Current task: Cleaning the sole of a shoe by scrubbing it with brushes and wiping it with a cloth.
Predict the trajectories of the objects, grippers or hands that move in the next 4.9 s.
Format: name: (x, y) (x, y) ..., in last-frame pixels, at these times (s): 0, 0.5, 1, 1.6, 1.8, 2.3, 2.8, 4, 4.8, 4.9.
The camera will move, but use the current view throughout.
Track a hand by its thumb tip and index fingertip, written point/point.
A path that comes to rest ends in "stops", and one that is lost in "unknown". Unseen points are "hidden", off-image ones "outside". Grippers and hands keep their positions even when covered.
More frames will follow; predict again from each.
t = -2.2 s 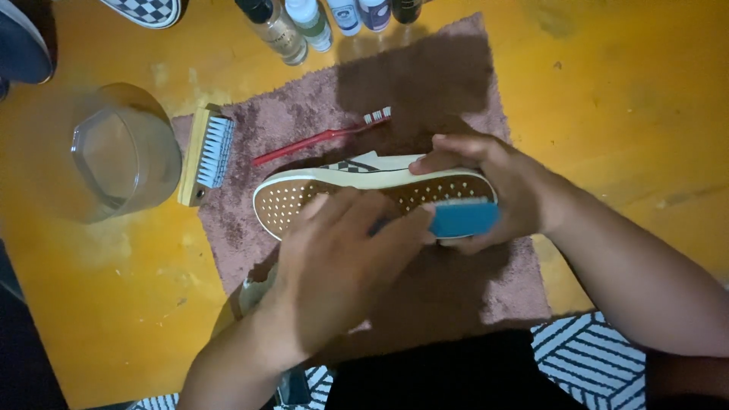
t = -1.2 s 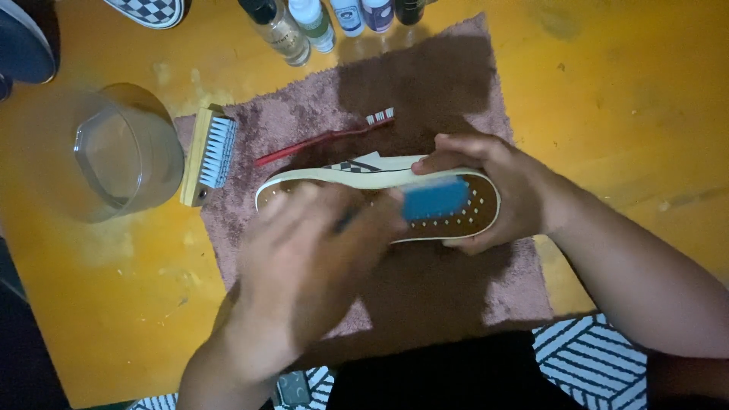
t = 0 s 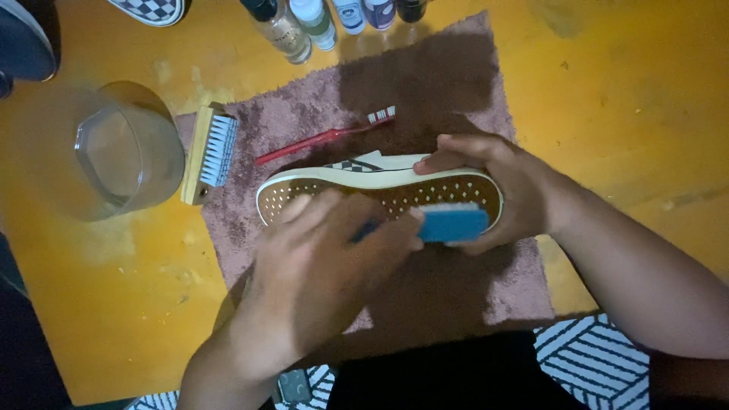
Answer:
checkered slip-on shoe with brown sole: (380, 196) (382, 186) (391, 175) (381, 195) (381, 189) (380, 185) (381, 184) (380, 197) (382, 188) (397, 188)
blue plastic scrub brush: (428, 224) (425, 212) (419, 192) (431, 230) (413, 208) (405, 204) (410, 205) (415, 223) (452, 229) (439, 207)
left hand: (401, 237)/(407, 227) (410, 218)/(399, 227) (400, 196)/(394, 196) (409, 241)/(413, 230) (392, 213)/(393, 207) (388, 208)/(388, 195) (389, 218)/(396, 202) (379, 225)/(398, 221) (422, 237)/(423, 228) (418, 216)/(421, 213)
right hand: (463, 251)/(440, 139) (456, 249)/(430, 149) (459, 248)/(436, 144) (464, 254)/(438, 136) (459, 248)/(436, 139) (459, 248)/(436, 143) (458, 247)/(424, 168) (465, 253)/(426, 161) (466, 247)/(438, 141) (462, 251)/(434, 145)

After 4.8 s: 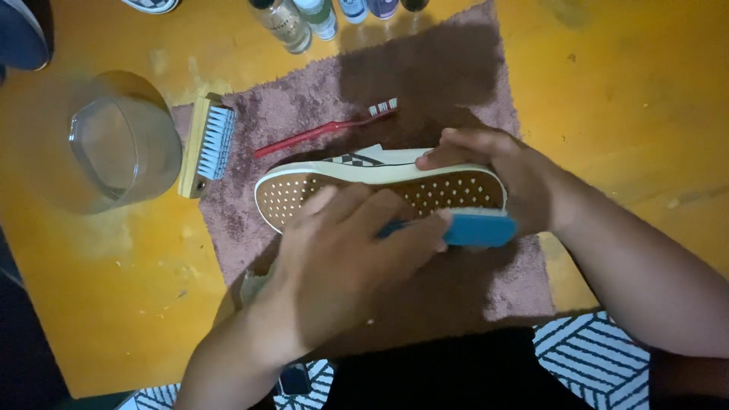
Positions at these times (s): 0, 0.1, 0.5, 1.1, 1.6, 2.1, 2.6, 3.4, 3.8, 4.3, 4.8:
checkered slip-on shoe with brown sole: (382, 186) (397, 186) (397, 180) (379, 192) (379, 194) (375, 190) (388, 217) (384, 205) (384, 204) (392, 204) (392, 208)
blue plastic scrub brush: (453, 229) (440, 206) (442, 196) (386, 216) (388, 220) (385, 209) (353, 205) (286, 172) (303, 98) (299, 123) (299, 123)
small grey wiping cloth: (255, 285) (255, 285) (255, 285) (255, 285) (255, 285) (255, 285) (255, 285) (255, 285) (255, 285) (255, 285) (308, 287)
left hand: (423, 237)/(424, 228) (419, 215)/(422, 213) (416, 211)/(420, 203) (376, 230)/(368, 219) (376, 239)/(367, 222) (380, 230)/(366, 209) (352, 234)/(333, 210) (273, 198)/(266, 163) (275, 116)/(288, 107) (267, 128)/(255, 101) (320, 332)/(311, 271)
right hand: (466, 246)/(438, 139) (462, 250)/(435, 143) (466, 251)/(444, 135) (461, 250)/(431, 154) (461, 250)/(434, 151) (459, 247)/(436, 144) (459, 246)/(426, 167) (456, 247)/(425, 169) (463, 247)/(428, 165) (469, 245)/(433, 165) (477, 249)/(464, 146)

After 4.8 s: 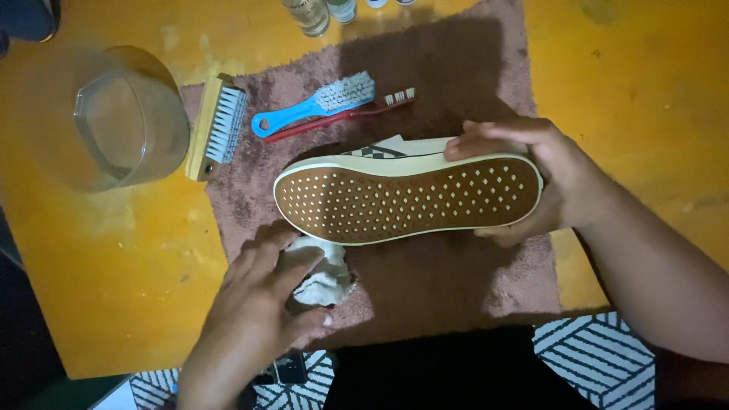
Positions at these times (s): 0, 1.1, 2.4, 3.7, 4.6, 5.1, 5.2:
checkered slip-on shoe with brown sole: (407, 196) (369, 194) (404, 192) (430, 187) (445, 161) (435, 173) (432, 164)
blue plastic scrub brush: (313, 106) (313, 106) (313, 106) (318, 101) (467, 191) (476, 198) (460, 187)
small grey wiping cloth: (316, 273) (479, 175) (233, 240) (250, 210) stops
left hand: (325, 319)/(318, 258) (466, 239)/(506, 196) (200, 237)/(206, 232) (297, 113)/(304, 90) (449, 209)/(458, 172) (421, 206)/(467, 181) (420, 200)/(452, 170)
right hand: (491, 242)/(487, 134) (497, 98)/(439, 162) (474, 241)/(457, 147) (490, 232)/(486, 150) (493, 214)/(485, 140) (493, 227)/(486, 144) (488, 224)/(487, 146)

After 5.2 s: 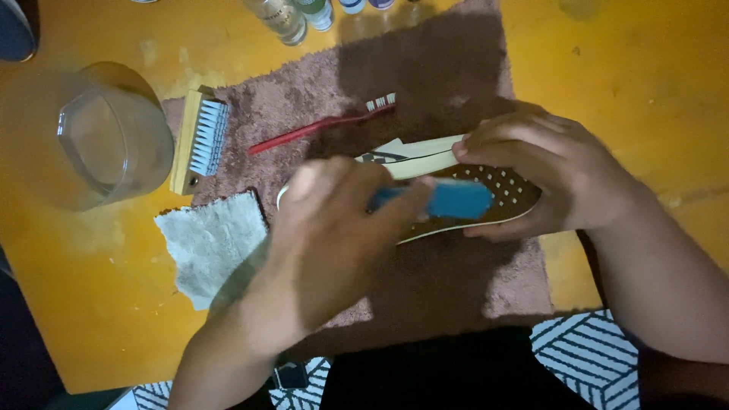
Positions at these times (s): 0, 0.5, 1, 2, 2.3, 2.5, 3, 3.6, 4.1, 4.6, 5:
checkered slip-on shoe with brown sole: (412, 174) (409, 204) (412, 181) (410, 185) (410, 187) (414, 216) (412, 205) (413, 182) stops
blue plastic scrub brush: (437, 199) (396, 178) (415, 209) (402, 208) (412, 217) (386, 187) (384, 177) (437, 212) (444, 212) (409, 204) (405, 214)
left hand: (398, 214)/(425, 185) (377, 187)/(384, 166) (396, 220)/(395, 213) (380, 210)/(399, 197) (394, 227)/(402, 217) (357, 202)/(383, 166) (370, 195)/(376, 164) (416, 233)/(428, 201) (417, 230)/(434, 193) (380, 198)/(402, 202) (390, 226)/(402, 209)

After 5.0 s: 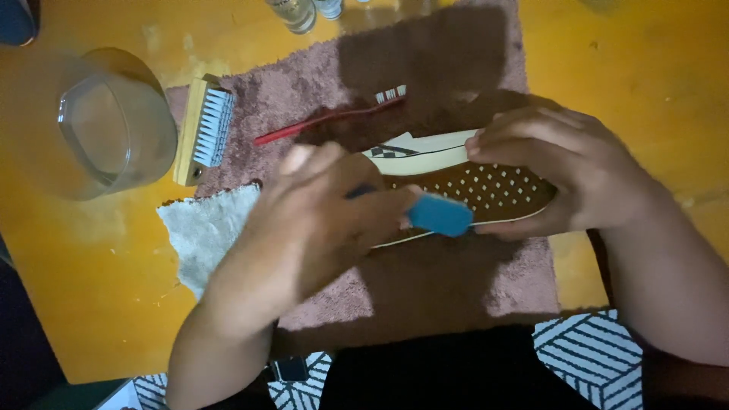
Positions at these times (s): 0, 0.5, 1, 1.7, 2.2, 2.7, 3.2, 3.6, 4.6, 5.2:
checkered slip-on shoe with brown sole: (421, 182) (426, 177) (431, 192) (423, 186) (421, 188) (423, 188) (424, 190) (422, 187) (421, 188) (413, 194)
blue plastic scrub brush: (417, 211) (400, 195) (372, 179) (404, 212) (385, 222) (408, 223) (396, 232) (420, 228) (407, 218) (195, 158)
left hand: (401, 222)/(414, 205) (380, 199)/(393, 188) (363, 196)/(369, 162) (389, 219)/(396, 208) (379, 243)/(376, 206) (396, 228)/(395, 221) (381, 247)/(390, 218) (405, 246)/(412, 220) (388, 219)/(403, 207) (203, 187)/(184, 151)

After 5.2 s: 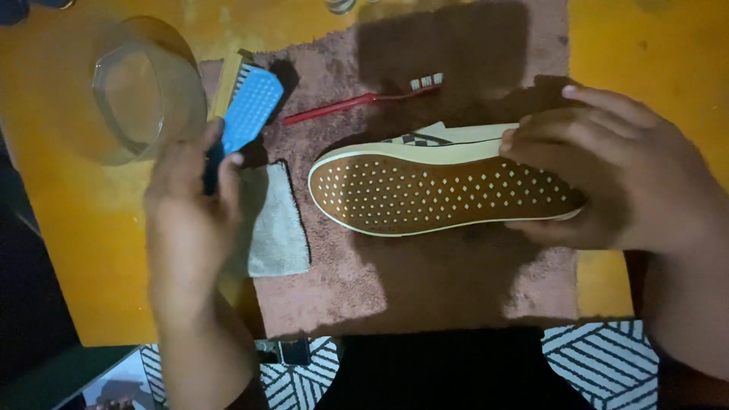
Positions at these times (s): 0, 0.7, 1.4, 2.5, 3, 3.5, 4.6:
blue plastic scrub brush: (238, 129) (274, 116) stops
small grey wiping cloth: (268, 222) (268, 222) (268, 222) (441, 183) (459, 239) (418, 220) (232, 234)
left hand: (237, 161)/(222, 122) (271, 141)/(269, 130) (282, 211)/(245, 195) (480, 213)/(499, 191) (442, 289)/(473, 257) (438, 255)/(470, 219) (227, 261)/(228, 228)
right hand: (524, 230)/(507, 146) (489, 216)/(478, 148) (510, 226)/(493, 151) (508, 234)/(492, 143) (515, 220)/(489, 135) (507, 229)/(491, 140) (512, 230)/(493, 144)

